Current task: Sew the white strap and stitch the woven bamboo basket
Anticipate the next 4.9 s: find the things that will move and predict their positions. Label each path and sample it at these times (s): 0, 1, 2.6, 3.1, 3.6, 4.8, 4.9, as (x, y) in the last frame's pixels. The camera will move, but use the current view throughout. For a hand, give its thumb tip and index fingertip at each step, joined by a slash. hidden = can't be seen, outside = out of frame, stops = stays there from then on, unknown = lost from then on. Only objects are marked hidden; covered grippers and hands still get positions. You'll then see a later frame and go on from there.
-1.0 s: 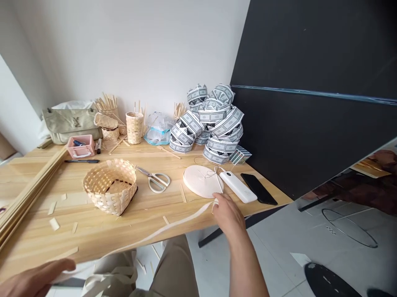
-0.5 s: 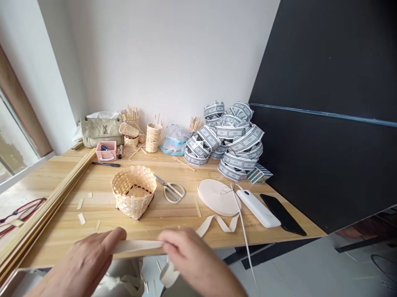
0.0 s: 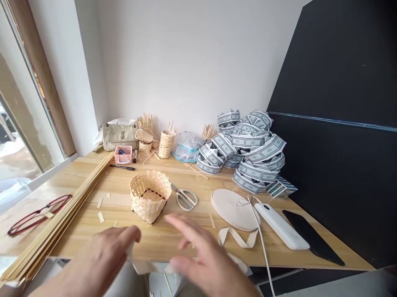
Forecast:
white fabric strap: (152, 267) (169, 230) (172, 229) (193, 239) (160, 251) (162, 225) (162, 222)
left hand: (124, 247)/(130, 258) (93, 230)/(101, 221) (113, 229)/(121, 235) (143, 238)/(147, 252) (129, 223)/(132, 233) (145, 209)/(150, 212) (152, 223)/(157, 233)
right hand: (175, 260)/(167, 219) (236, 211)/(227, 210) (221, 229)/(224, 244) (151, 261)/(149, 230) unknown

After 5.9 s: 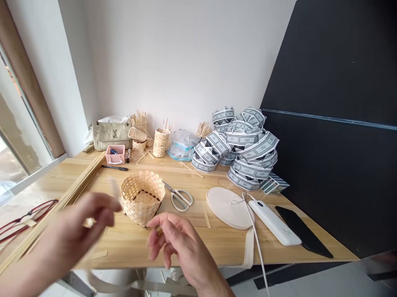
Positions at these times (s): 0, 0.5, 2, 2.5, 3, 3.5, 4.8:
white fabric strap: (118, 286) (140, 274) (105, 257) (108, 255) (106, 257) (84, 268) (84, 268)
left hand: (117, 215)/(118, 216) (146, 233)/(157, 243) (134, 208)/(139, 199) (137, 201)/(138, 202) (138, 202)/(145, 196) (122, 204)/(113, 182) (130, 203)/(129, 184)
right hand: (163, 218)/(149, 228) (154, 217)/(157, 225) (160, 206)/(151, 199) (152, 207)/(152, 216) (153, 206)/(145, 206) (180, 197)/(175, 201) (181, 203)/(178, 201)

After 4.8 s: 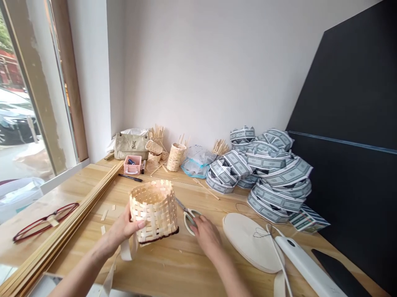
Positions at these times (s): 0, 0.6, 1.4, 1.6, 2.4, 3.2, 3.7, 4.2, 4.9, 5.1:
woven bamboo basket: (154, 211) (149, 212) (151, 209) (151, 211) (153, 216) (152, 219) (154, 219) (152, 216) (151, 212) (146, 210)
white-handled scissors: (190, 218) (209, 218) (181, 236) (180, 237) (183, 234) (184, 240) stops
left hand: (147, 218)/(146, 196) (139, 218)/(143, 195) (143, 229)/(137, 188) (144, 230)/(138, 189) (147, 230)/(144, 194) (145, 234)/(144, 194) (145, 236)/(142, 197) unknown
right hand: (195, 225)/(192, 223) (206, 220)/(204, 206) (183, 246)/(181, 229) (184, 242)/(179, 226) (188, 236)/(179, 220) (188, 242)/(182, 231) (186, 247)/(181, 234) (188, 247)/(180, 234) (187, 244)/(181, 231) (186, 245)/(183, 229)

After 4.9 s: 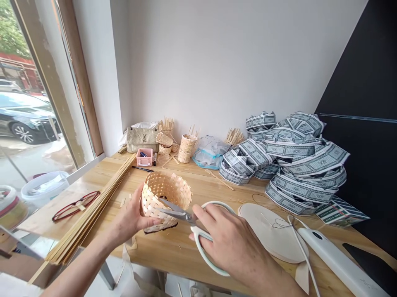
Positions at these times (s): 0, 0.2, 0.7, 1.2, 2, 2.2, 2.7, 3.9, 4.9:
woven bamboo basket: (166, 200) (161, 197) (162, 200) (164, 204) (167, 208) (167, 209) (167, 206) (166, 211) (167, 212)
white-handled scissors: (196, 223) (199, 224) (194, 225) (195, 228) (194, 235) (195, 239) (195, 239) (187, 240) (188, 246)
right hand: (203, 230)/(196, 218) (201, 231)/(197, 216) (198, 229)/(192, 216) (199, 233)/(194, 224) (199, 245)/(197, 235) (198, 248)/(199, 240) (200, 250)/(196, 242) (189, 252)/(186, 240) (193, 254)/(190, 244)

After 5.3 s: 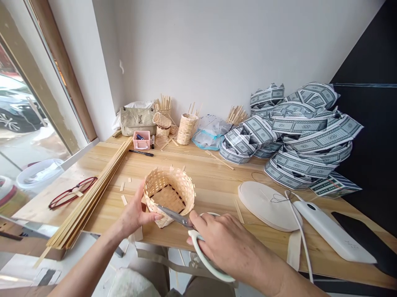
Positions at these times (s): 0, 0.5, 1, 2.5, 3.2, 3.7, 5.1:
woven bamboo basket: (169, 196) (167, 197) (168, 197) (169, 199) (171, 201) (174, 205) (175, 199)
white-handled scissors: (192, 227) (193, 227) (191, 225) (193, 229) (186, 227) (202, 216) (201, 196)
left hand: (161, 214)/(151, 178) (162, 213)/(148, 176) (164, 216)/(149, 181) (166, 218)/(149, 182) (169, 220)/(148, 184) (166, 225)/(150, 186) (162, 205)/(150, 179)
right hand: (194, 233)/(195, 226) (198, 236)/(194, 227) (198, 232)/(190, 221) (193, 241)/(192, 231) (191, 235)/(188, 226) (200, 221)/(198, 213) (194, 195)/(196, 188)

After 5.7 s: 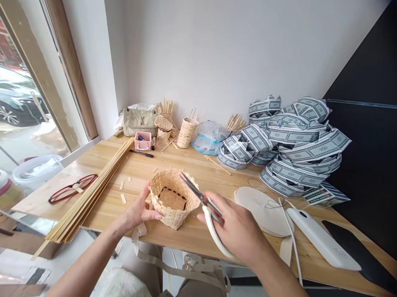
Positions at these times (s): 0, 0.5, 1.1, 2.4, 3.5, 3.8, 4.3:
woven bamboo basket: (174, 198) (178, 198) (178, 197) (180, 202) (181, 196) (182, 197) (184, 198)
white-handled scissors: (207, 207) (199, 228) (196, 228) (210, 196) (207, 227) (206, 229) (205, 231)
left hand: (161, 214)/(156, 178) (168, 217)/(161, 184) (171, 219)/(160, 186) (167, 213)/(160, 175) (174, 214)/(164, 192) stops
right hand: (201, 214)/(201, 206) (202, 238)/(201, 232) (203, 235)/(199, 231) (201, 190)/(203, 190) (208, 238)/(207, 232) (205, 238)/(210, 234) (202, 244)/(212, 237)

